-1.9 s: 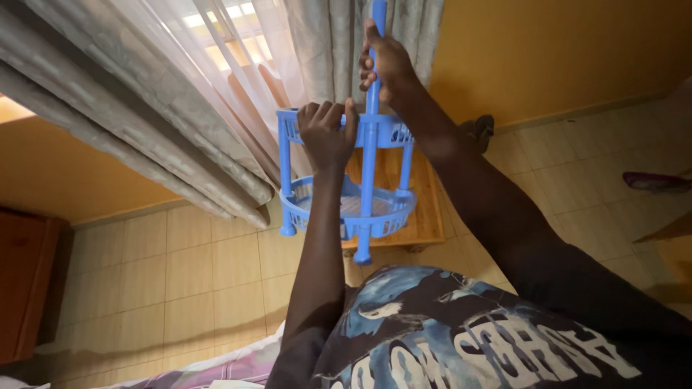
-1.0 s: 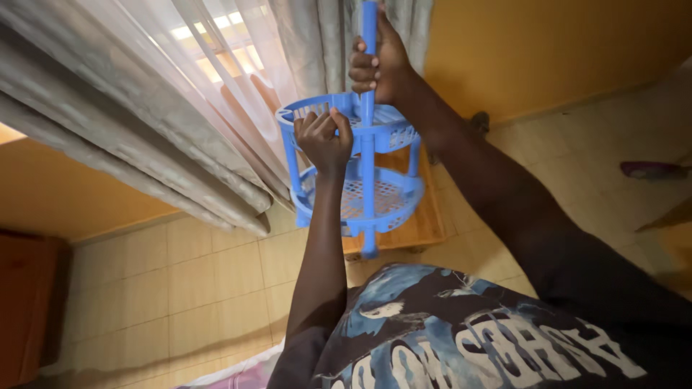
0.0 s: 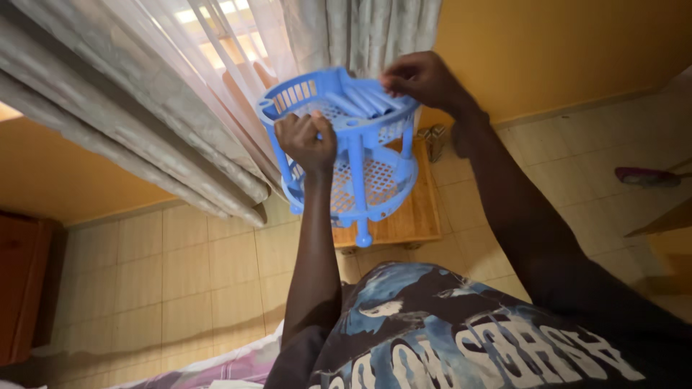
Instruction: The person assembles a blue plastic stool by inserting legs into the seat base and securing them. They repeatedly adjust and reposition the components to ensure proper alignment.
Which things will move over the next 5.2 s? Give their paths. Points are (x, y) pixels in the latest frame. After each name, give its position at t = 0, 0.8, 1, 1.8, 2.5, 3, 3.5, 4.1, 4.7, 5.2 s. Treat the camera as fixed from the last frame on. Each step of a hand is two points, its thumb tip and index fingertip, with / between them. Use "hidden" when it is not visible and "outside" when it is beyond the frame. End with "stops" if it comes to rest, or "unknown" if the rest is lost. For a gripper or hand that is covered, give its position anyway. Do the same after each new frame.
blue plastic rack base with feet: (353, 186) (357, 167) (351, 168) (347, 177) (340, 184) stops
round blue plastic basket tray: (339, 110) (357, 92) (354, 107) (345, 155) (340, 167) stops
blue plastic rods, first pair: (351, 95) (374, 89) (371, 103) (336, 135) (337, 166) (368, 110) (536, 143) outside outside outside
blue plastic rods, second pair: (370, 99) (404, 99) (397, 118) (363, 185) (352, 192) (348, 182) (460, 167) outside outside outside
left hand: (316, 112)/(321, 133) (298, 130)/(279, 140) (340, 137)/(342, 137) (314, 181)/(320, 178) (321, 171)/(313, 161) (349, 180)/(350, 172) (466, 159)/(475, 159) outside outside outside
right hand: (385, 83)/(384, 81) (356, 148)/(368, 130) (348, 158)/(355, 155) (356, 163)/(343, 147) (355, 182)/(354, 176) (374, 119)/(371, 125) (533, 174)/(521, 169) outside outside outside

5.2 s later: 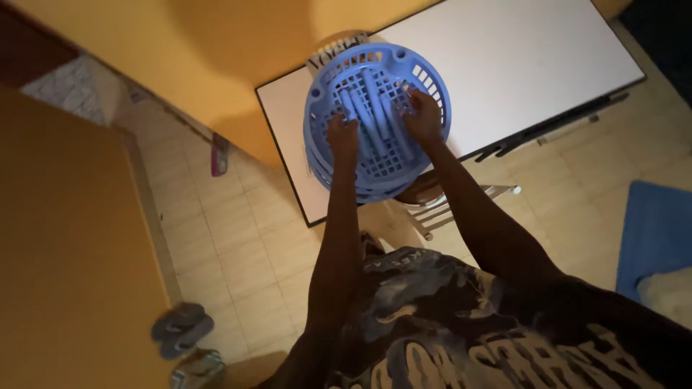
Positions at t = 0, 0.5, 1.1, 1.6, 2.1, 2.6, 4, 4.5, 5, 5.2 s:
left hand: (355, 120)/(344, 114) (285, 156)/(282, 144) outside outside outside outside outside outside outside outside
right hand: (402, 111)/(409, 91) (313, 150)/(312, 141) outside/(130, 381) outside outside outside outside outside outside outside

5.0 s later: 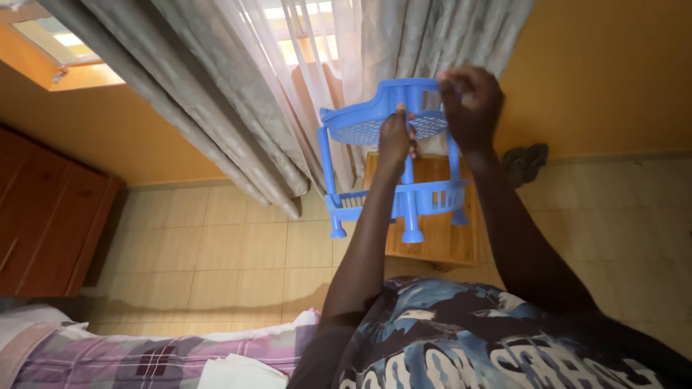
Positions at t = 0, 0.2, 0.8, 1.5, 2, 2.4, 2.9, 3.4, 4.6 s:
blue plastic rack base with feet: (397, 201) (401, 203) (398, 207) (399, 187) (408, 178) (410, 183) (415, 195) (409, 210) (397, 177)
round blue plastic basket tray: (387, 112) (395, 113) (404, 112) (386, 85) (397, 76) (391, 92) (418, 100) (419, 115) (383, 66)
left hand: (399, 105)/(416, 118) (408, 106)/(421, 124) (418, 113)/(423, 115) (343, 100)/(364, 99) (387, 113)/(366, 105) (393, 96)/(407, 105) (419, 105)/(427, 116) (429, 124)/(430, 134) (333, 105)/(310, 106)
right hand: (438, 79)/(444, 81) (405, 85)/(411, 82) (414, 79)/(421, 80) (457, 122)/(446, 128) (419, 112)/(421, 119) (439, 91)/(443, 97) (413, 68)/(423, 70) (425, 73)/(436, 76) (432, 114)/(433, 131)

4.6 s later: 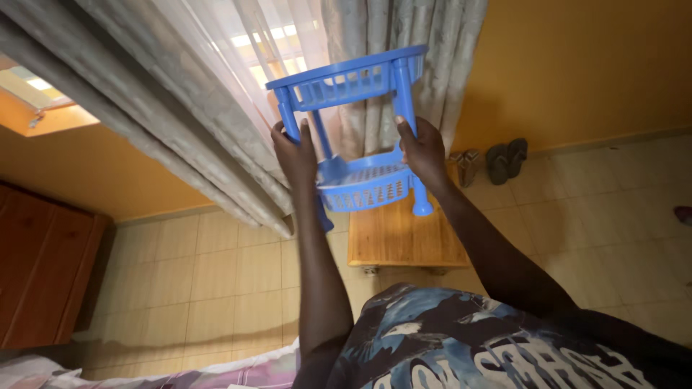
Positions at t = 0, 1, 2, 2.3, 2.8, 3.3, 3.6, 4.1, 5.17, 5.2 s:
blue plastic rack base with feet: (365, 184) (382, 202) (380, 217) (368, 202) (358, 176) (371, 174) (379, 185) stops
round blue plastic basket tray: (348, 80) (372, 99) (407, 89) (413, 66) (394, 80) (373, 79) (396, 96) (435, 107) outside outside
left hand: (303, 120)/(282, 123) (373, 111)/(385, 120) (386, 143)/(390, 152) (395, 158)/(394, 154) (385, 178)/(378, 172) (395, 186)/(389, 177) (353, 135)/(374, 137) (373, 123)/(376, 115) outside outside
right hand: (399, 121)/(402, 138) (362, 87)/(375, 79) (422, 56)/(431, 54) (468, 35)/(466, 41) (438, 74)/(446, 69) (403, 120)/(417, 96) (405, 143)/(406, 121) (536, 114)/(555, 102) outside outside

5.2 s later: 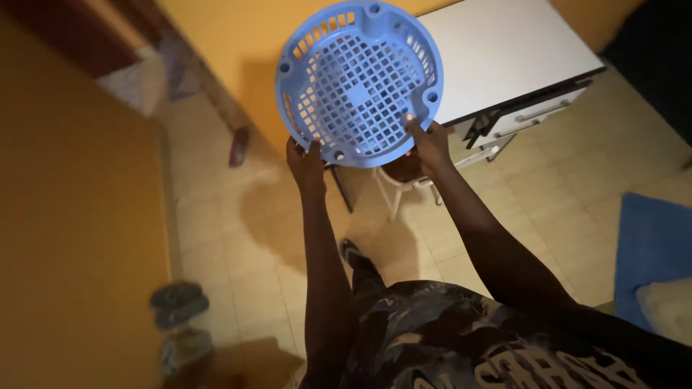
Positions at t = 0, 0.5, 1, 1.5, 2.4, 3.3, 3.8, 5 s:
round blue plastic basket tray: (359, 86) (377, 68) (370, 74) (355, 73) hidden hidden hidden hidden
left hand: (316, 140)/(301, 130) (340, 115)/(328, 101) (332, 117)/(311, 120) (302, 130)/(283, 129) outside outside outside outside
right hand: (410, 117)/(407, 129) (421, 108)/(427, 113) (422, 102)/(448, 90) (323, 139)/(334, 130) outside outside outside outside

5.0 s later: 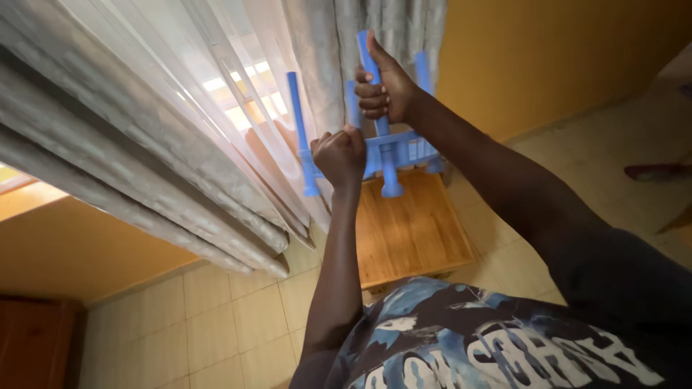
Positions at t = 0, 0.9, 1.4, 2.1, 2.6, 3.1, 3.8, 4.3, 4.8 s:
blue plastic rack base with feet: (378, 155) (367, 145) (362, 151) (359, 140) (338, 127) (350, 103) (336, 122) (349, 128) (352, 138)
single blue plastic rod: (373, 82) (353, 72) (373, 51) (375, 127) (367, 127) (367, 82) hidden hidden hidden
left hand: (350, 127)/(353, 151) (340, 125)/(335, 137) (340, 128)/(339, 148) (322, 134)/(324, 154) (288, 140)/(300, 143) (316, 155)/(310, 168) (315, 125)/(332, 118) (324, 130)/(299, 128) (332, 107)/(338, 135)
right hand: (370, 38)/(368, 83) (355, 16)/(350, 63) (375, 7)/(377, 36) (381, 160)/(367, 130) (394, 153)/(401, 121) (373, 142)/(389, 117) (399, 29)/(383, 51) (357, 30)/(354, 56) (359, 12)/(361, 66)

